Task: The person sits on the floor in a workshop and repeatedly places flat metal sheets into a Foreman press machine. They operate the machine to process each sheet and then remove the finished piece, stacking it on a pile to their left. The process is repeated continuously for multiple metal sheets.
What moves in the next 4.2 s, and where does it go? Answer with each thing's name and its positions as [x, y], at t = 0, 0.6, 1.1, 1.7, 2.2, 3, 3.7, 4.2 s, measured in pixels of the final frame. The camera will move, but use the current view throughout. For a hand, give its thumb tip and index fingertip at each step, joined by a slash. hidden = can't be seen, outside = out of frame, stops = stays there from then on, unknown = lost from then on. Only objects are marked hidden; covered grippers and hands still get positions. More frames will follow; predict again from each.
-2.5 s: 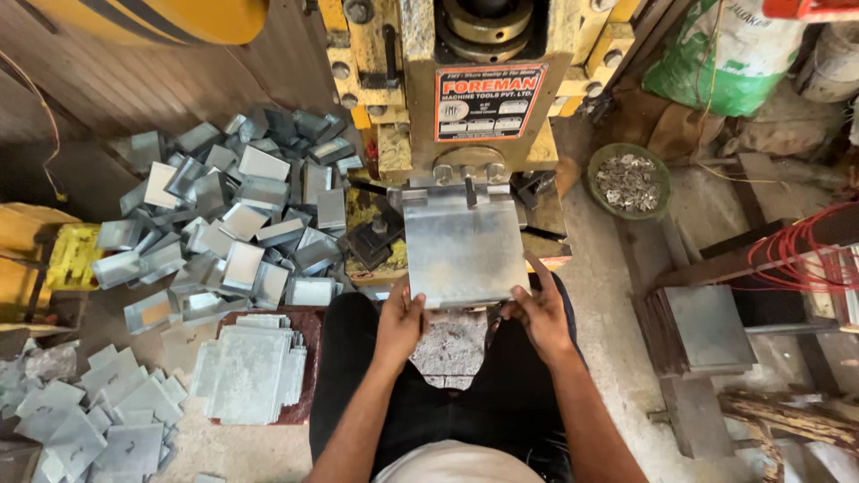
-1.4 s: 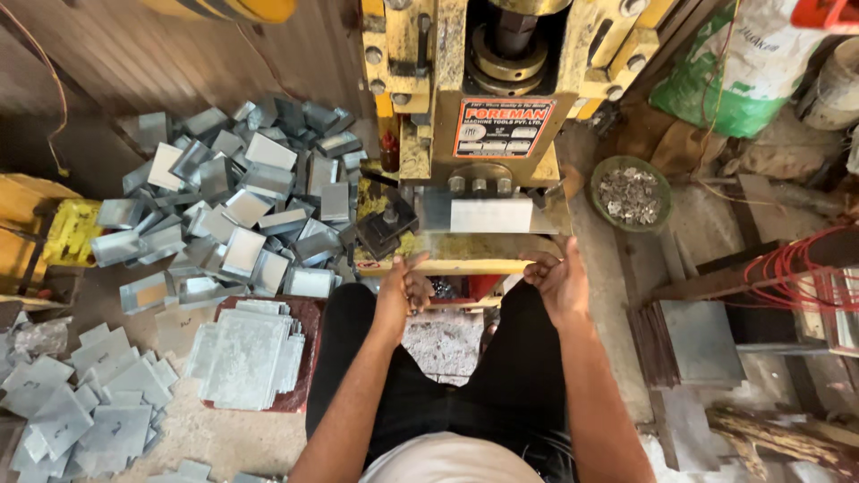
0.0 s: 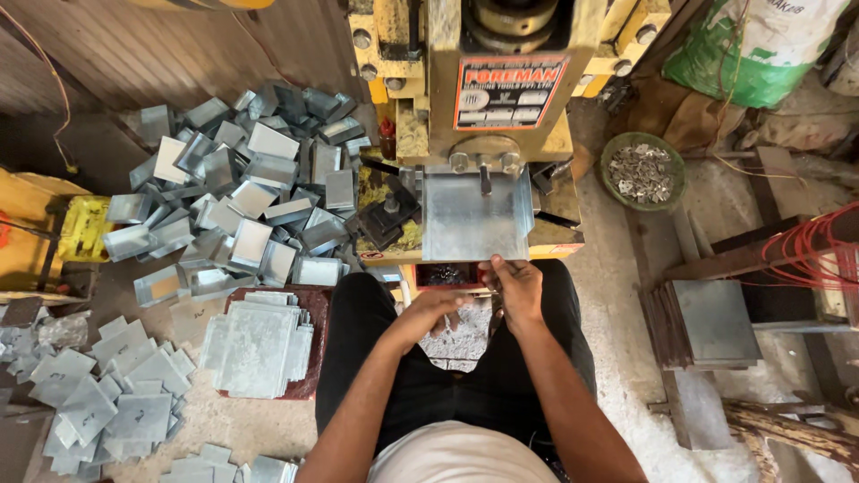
galvanized sheet metal tray: [475, 219] [487, 216] [480, 244] [480, 199] [480, 199] [488, 195] [430, 273] hidden
left hand: [461, 299]/[473, 299] [487, 242]/[490, 266] [384, 241]/[433, 242] [434, 236]/[426, 214] [434, 236]/[415, 220] [442, 246]/[433, 218] [391, 288]/[392, 307] [311, 284]/[289, 266]
right hand: [495, 256]/[489, 263] [555, 256]/[523, 257] [530, 240]/[536, 224] [506, 237]/[532, 200] [509, 235]/[531, 209] [529, 231]/[540, 199] [466, 288]/[480, 243] [405, 328]/[392, 309]

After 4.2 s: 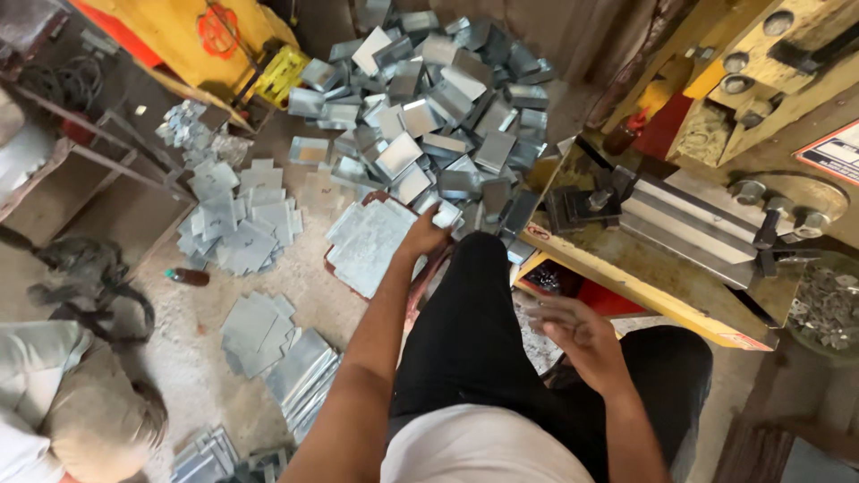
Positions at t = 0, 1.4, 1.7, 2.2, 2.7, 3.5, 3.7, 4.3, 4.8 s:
notched galvanized metal sheet: [372, 246] [420, 222] [564, 286] [655, 285] [674, 273] [733, 293] [704, 291] [678, 272] [685, 270]
left hand: [457, 227]/[444, 200] [388, 229]/[389, 213] [529, 263]/[538, 247] [589, 288]/[596, 282] [599, 270]/[609, 275] [611, 269]/[646, 277] [641, 315]/[650, 282] [601, 286]/[607, 275] [599, 260]/[609, 277]
right hand: [548, 324]/[542, 299] [561, 325]/[557, 300] [621, 354]/[619, 327] [703, 353]/[710, 331] [739, 337]/[740, 315] [776, 349]/[777, 326] [642, 446]/[618, 427] [719, 348]/[744, 328] [762, 331]/[728, 324]

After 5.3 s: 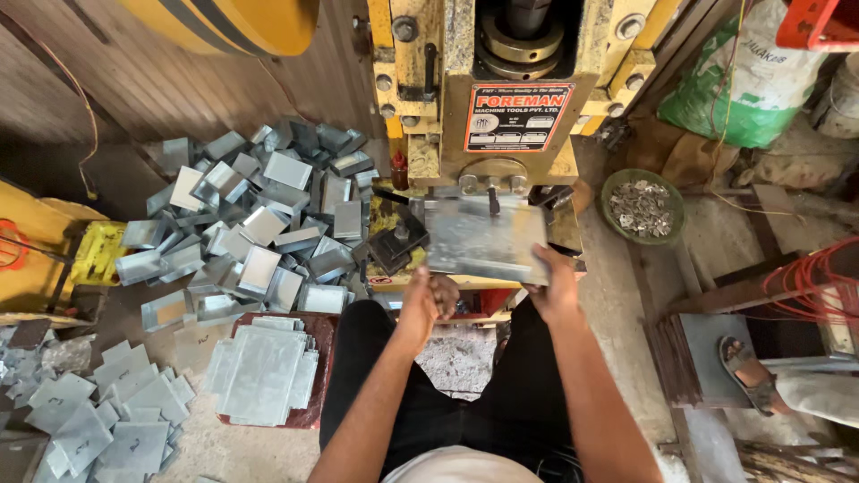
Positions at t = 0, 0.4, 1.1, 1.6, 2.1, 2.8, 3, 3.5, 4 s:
notched galvanized metal sheet: [486, 240] [491, 239] [481, 240] [488, 219] [503, 268] [488, 226] [489, 223] [488, 218] [485, 267]
left hand: [420, 262]/[453, 279] [454, 280]/[464, 277] [445, 289]/[451, 292] [472, 278]/[476, 275] [480, 287]/[486, 301] [451, 264]/[434, 233] [449, 261]/[433, 231] [453, 254]/[424, 221] [445, 294]/[432, 272]
right hand: [538, 245]/[535, 248] [510, 287]/[494, 285] [484, 281]/[477, 284] [500, 285]/[489, 287] [587, 262]/[545, 251] [508, 262]/[537, 223] [510, 258]/[536, 224] [509, 253]/[547, 222] [539, 271]/[538, 260]

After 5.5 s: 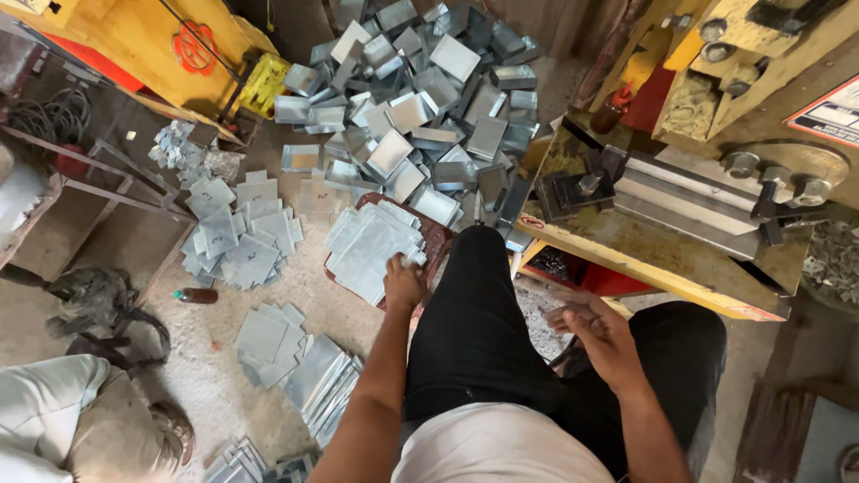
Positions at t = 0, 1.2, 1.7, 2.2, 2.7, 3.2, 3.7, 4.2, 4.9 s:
notched galvanized metal sheet: [372, 251] [523, 252] [571, 285] [665, 279] [671, 262] [676, 260] [698, 266] [660, 276] [666, 253]
left hand: [421, 275]/[417, 262] [478, 271]/[482, 250] [520, 285]/[526, 270] [594, 284]/[601, 286] [599, 264]/[609, 265] [579, 237]/[603, 256] [590, 253]/[618, 267] [613, 289]/[616, 257] [592, 269]/[604, 247]
right hand: [568, 313]/[557, 299] [651, 335]/[606, 298] [723, 374]/[669, 326] [706, 329]/[736, 294] [717, 311]/[759, 282] [800, 314]/[762, 279] [766, 303]/[749, 291] [768, 373]/[769, 359] [715, 327]/[729, 302]

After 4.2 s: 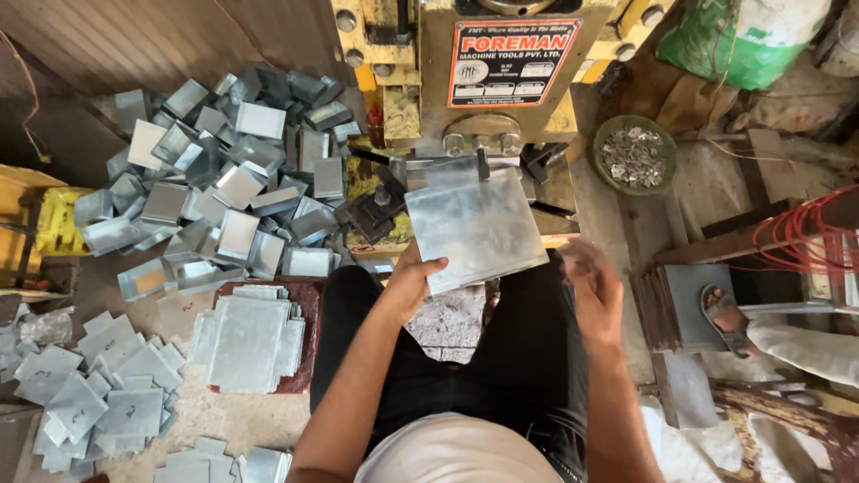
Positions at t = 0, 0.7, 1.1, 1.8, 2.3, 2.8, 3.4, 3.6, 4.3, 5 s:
notched galvanized metal sheet: [475, 231] [469, 210] [470, 211] [512, 204] [469, 203] [472, 203] [478, 207] [500, 260] [478, 193] [472, 177]
left hand: [445, 259]/[440, 231] [423, 251]/[425, 228] [405, 234]/[427, 242] [442, 256]/[454, 238] [430, 250]/[433, 236] [463, 310]/[470, 297] [483, 237]/[482, 267] [443, 252]/[454, 266] [449, 241]/[419, 200] [435, 216]/[421, 187]
right hand: [569, 267]/[566, 256] [527, 251]/[531, 226] [565, 235]/[534, 221] [543, 227]/[542, 209] [491, 243]/[482, 247] [492, 241]/[484, 244] [563, 254]/[519, 253] [592, 244]/[539, 220] [497, 230]/[530, 194] [495, 214]/[524, 186]

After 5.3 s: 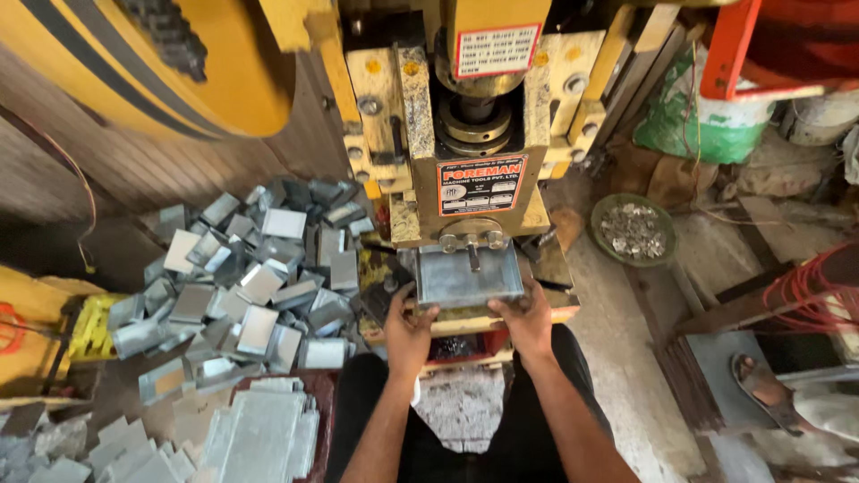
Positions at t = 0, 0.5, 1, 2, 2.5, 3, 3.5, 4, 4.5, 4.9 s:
notched galvanized metal sheet: [468, 275] [471, 265] [464, 348] hidden hidden hidden hidden hidden hidden hidden
notched galvanized metal sheet: [263, 437] [263, 437] [263, 437] [263, 437] [263, 437] [254, 449] [245, 398] [443, 344] [468, 320] [470, 315]
left hand: [436, 311]/[414, 291] [441, 318]/[420, 282] [396, 375]/[412, 382] [306, 398]/[280, 380] [300, 452]/[282, 448] [249, 482]/outside [228, 450]/[233, 446] [393, 370]/[404, 358] [426, 356]/[426, 343] [427, 351]/[426, 334]
right hand: [493, 304]/[516, 277] [498, 291]/[517, 258] [504, 353]/[514, 336] [433, 411]/[423, 407] [436, 409]/[425, 408] [437, 405]/[426, 405] [447, 402]/[436, 401] [505, 387]/[498, 354] [520, 359]/[515, 329] [523, 354]/[519, 326]

